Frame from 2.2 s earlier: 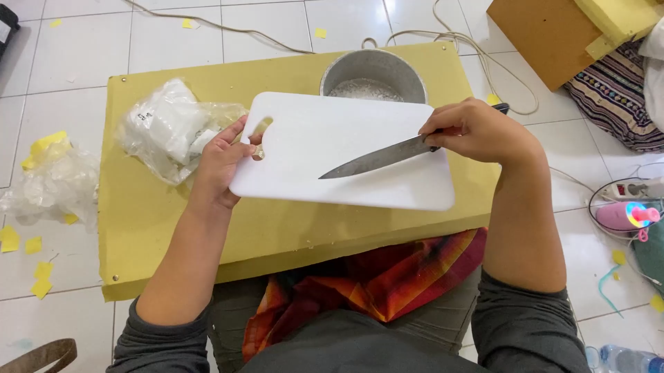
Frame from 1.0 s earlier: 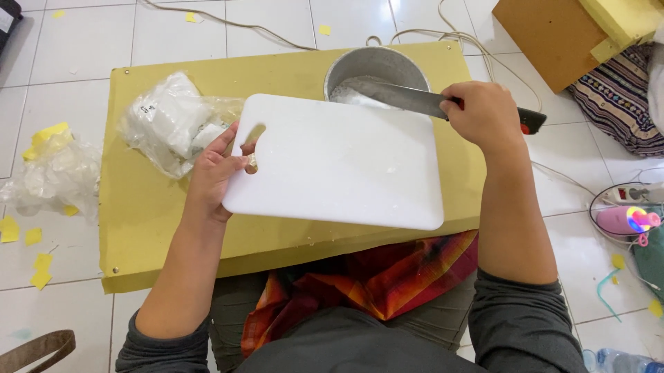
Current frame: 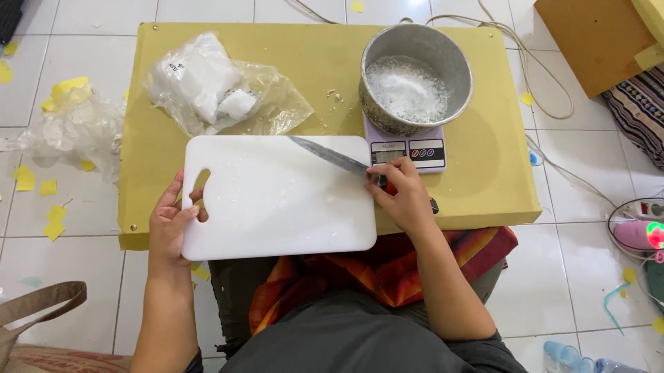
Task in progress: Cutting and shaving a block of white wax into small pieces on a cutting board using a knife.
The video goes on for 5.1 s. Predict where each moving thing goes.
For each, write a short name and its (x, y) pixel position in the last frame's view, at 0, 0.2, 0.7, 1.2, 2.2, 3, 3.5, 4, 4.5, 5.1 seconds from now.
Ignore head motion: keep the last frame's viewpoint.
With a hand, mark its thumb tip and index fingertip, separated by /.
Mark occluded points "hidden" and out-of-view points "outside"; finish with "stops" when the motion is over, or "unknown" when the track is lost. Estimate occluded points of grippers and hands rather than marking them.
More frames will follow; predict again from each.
white plastic cutting board: (278, 196) (271, 196) (281, 183) (290, 180) stops
kitchen knife with red and black handle: (363, 171) (354, 184) (350, 185) (353, 181) (327, 180) (327, 180) (332, 174) (340, 177) (335, 177) (329, 176)
small block of white wax: (238, 105) (238, 105) (238, 105) (238, 105) (241, 108) (237, 113) (262, 168) (268, 177) (281, 181) (294, 183)
left hand: (197, 209)/(183, 174) (194, 210)/(179, 176) (202, 198)/(185, 165) (211, 193)/(200, 164) (235, 130)/(231, 99) (240, 137)/(215, 91) (274, 184)/(250, 157) (281, 190)/(257, 169) (291, 195)/(273, 174) (298, 198)/(288, 179)
right hand: (370, 186)/(370, 170) (361, 195)/(361, 181) (356, 199)/(355, 184) (358, 194)/(357, 180) (256, 137)/(245, 107) (247, 130)/(238, 95) (321, 182)/(315, 153) (358, 195)/(351, 177) (350, 195)/(343, 176) (339, 190)/(345, 188)

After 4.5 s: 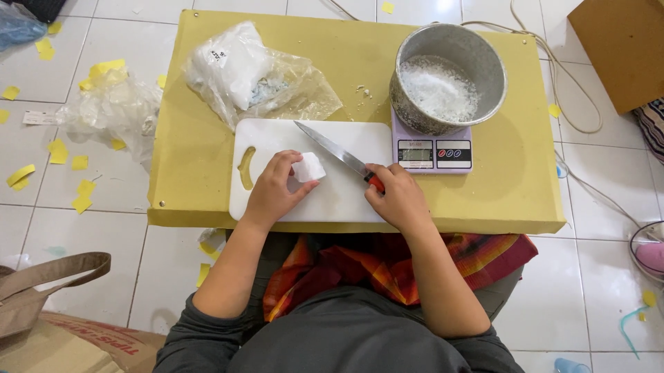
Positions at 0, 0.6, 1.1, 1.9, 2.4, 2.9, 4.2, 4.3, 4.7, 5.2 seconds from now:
kitchen knife with red and black handle: (359, 169) (354, 168) (350, 167) (346, 165) (344, 161) (343, 159) (352, 167) (355, 165) (350, 174) (357, 169)
small block of white wax: (307, 168) (320, 171) (323, 169) (322, 169) stops
left hand: (316, 182)/(300, 161) (323, 186)/(314, 166) (321, 184)/(315, 168) (290, 144)/(291, 142) (287, 145)/(286, 144) (286, 145)/(285, 145) (326, 173)/(309, 166) (324, 173)/(309, 166) (320, 179)/(313, 155) (300, 159)/(291, 151)
right hand: (374, 187)/(368, 168) (363, 181)/(369, 180) (363, 174)/(366, 174) (364, 170)/(365, 174) (365, 164)/(357, 163) (363, 162)/(354, 160) (356, 175)/(365, 178) (360, 173)/(369, 177) (354, 184)/(360, 185) (364, 175)/(372, 181)

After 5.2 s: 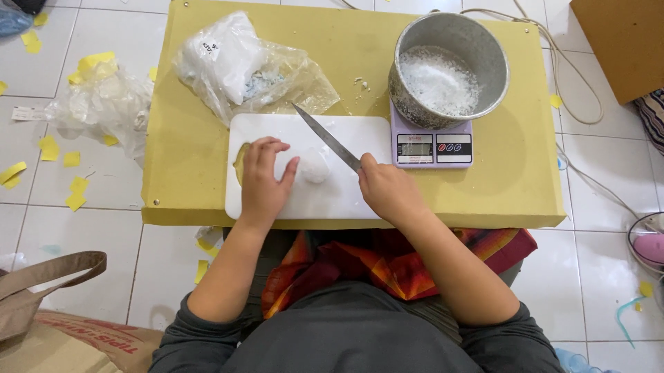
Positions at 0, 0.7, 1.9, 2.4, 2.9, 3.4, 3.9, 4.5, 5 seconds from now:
kitchen knife with red and black handle: (355, 166) (348, 169) (352, 169) (351, 167) (347, 161) (338, 156) (333, 157) (346, 158) (347, 163)
left hand: (295, 157)/(286, 148) (288, 140)/(296, 129) (315, 173)/(312, 168) (314, 173)/(312, 169) (312, 171)/(312, 168) (314, 171)/(313, 169) (314, 170)/(312, 168) (315, 172)/(312, 166) (290, 146)/(294, 130)
right hand: (361, 173)/(370, 178) (364, 179)/(366, 184) (361, 177)/(370, 182) (364, 172)/(370, 177) (361, 159)/(364, 166) (352, 158)/(350, 161) (350, 163)/(347, 165) (351, 163)/(359, 166) (358, 167)/(364, 171)

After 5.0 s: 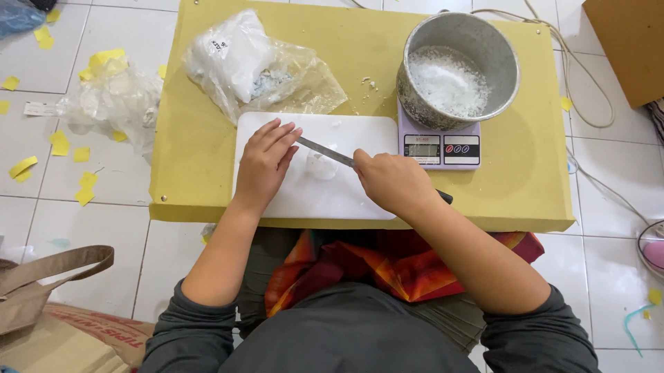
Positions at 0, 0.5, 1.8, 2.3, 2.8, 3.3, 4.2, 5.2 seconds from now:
left hand: (296, 146)/(301, 130) (303, 149)/(300, 134) (313, 145)/(322, 134) (318, 140)/(319, 133) (317, 143)/(318, 131) (321, 180)/(326, 173) (324, 178)/(325, 173) (315, 140)/(317, 136)
right hand: (364, 168)/(370, 172) (362, 172)/(367, 175) (371, 175)/(372, 180) (374, 176)/(370, 179) (369, 179)/(370, 182) (360, 183)/(366, 184) (365, 180)/(367, 184) (364, 178)/(364, 182)

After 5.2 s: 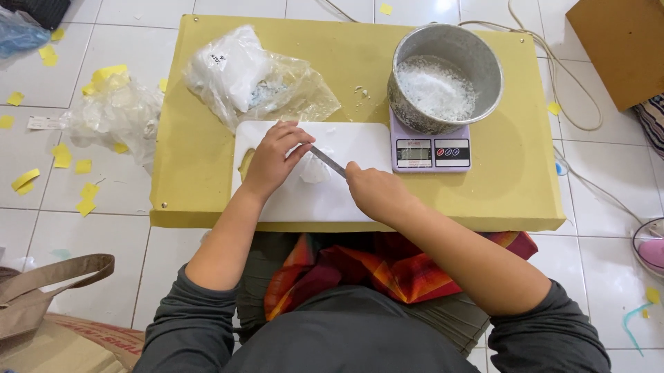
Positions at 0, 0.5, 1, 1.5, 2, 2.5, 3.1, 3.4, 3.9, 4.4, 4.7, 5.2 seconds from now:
kitchen knife with red and black handle: (344, 173) (345, 172) (344, 171) (341, 171) (341, 171) (339, 169) (333, 166) (329, 165) (327, 166) (348, 163) (350, 174) (348, 172)
left hand: (310, 146)/(312, 142) (305, 151)/(310, 141) (307, 152)/(309, 143) (305, 150)/(307, 143) (318, 171)/(311, 150) (319, 183)/(320, 179) stops
right hand: (358, 181)/(359, 185) (354, 177)/(361, 182) (356, 178)/(359, 183) (356, 176)/(355, 178) (355, 177)/(354, 179) (355, 174)/(352, 175) (350, 172)/(347, 173) (347, 171)/(342, 166) (344, 175)/(338, 168) (350, 173)/(360, 175) (356, 180)/(365, 184) (358, 177)/(364, 182)

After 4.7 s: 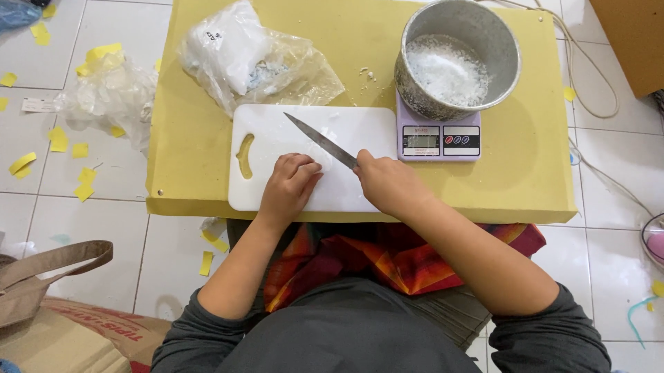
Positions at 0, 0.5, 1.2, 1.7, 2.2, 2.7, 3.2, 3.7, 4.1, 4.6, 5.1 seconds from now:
kitchen knife with red and black handle: (353, 164) (352, 162) (347, 161) (339, 156) (331, 153) (326, 155) (330, 153) (356, 166) (353, 161) (341, 159) (335, 157)
right hand: (360, 170)/(369, 175) (362, 166)/(368, 172) (362, 166)/(364, 171) (355, 161)/(353, 162) (351, 161)/(346, 158) (352, 161)/(344, 151) (354, 161)/(348, 157) (365, 174)/(374, 177) (362, 166)/(369, 166) (356, 166)/(355, 165) (354, 167)/(351, 165)

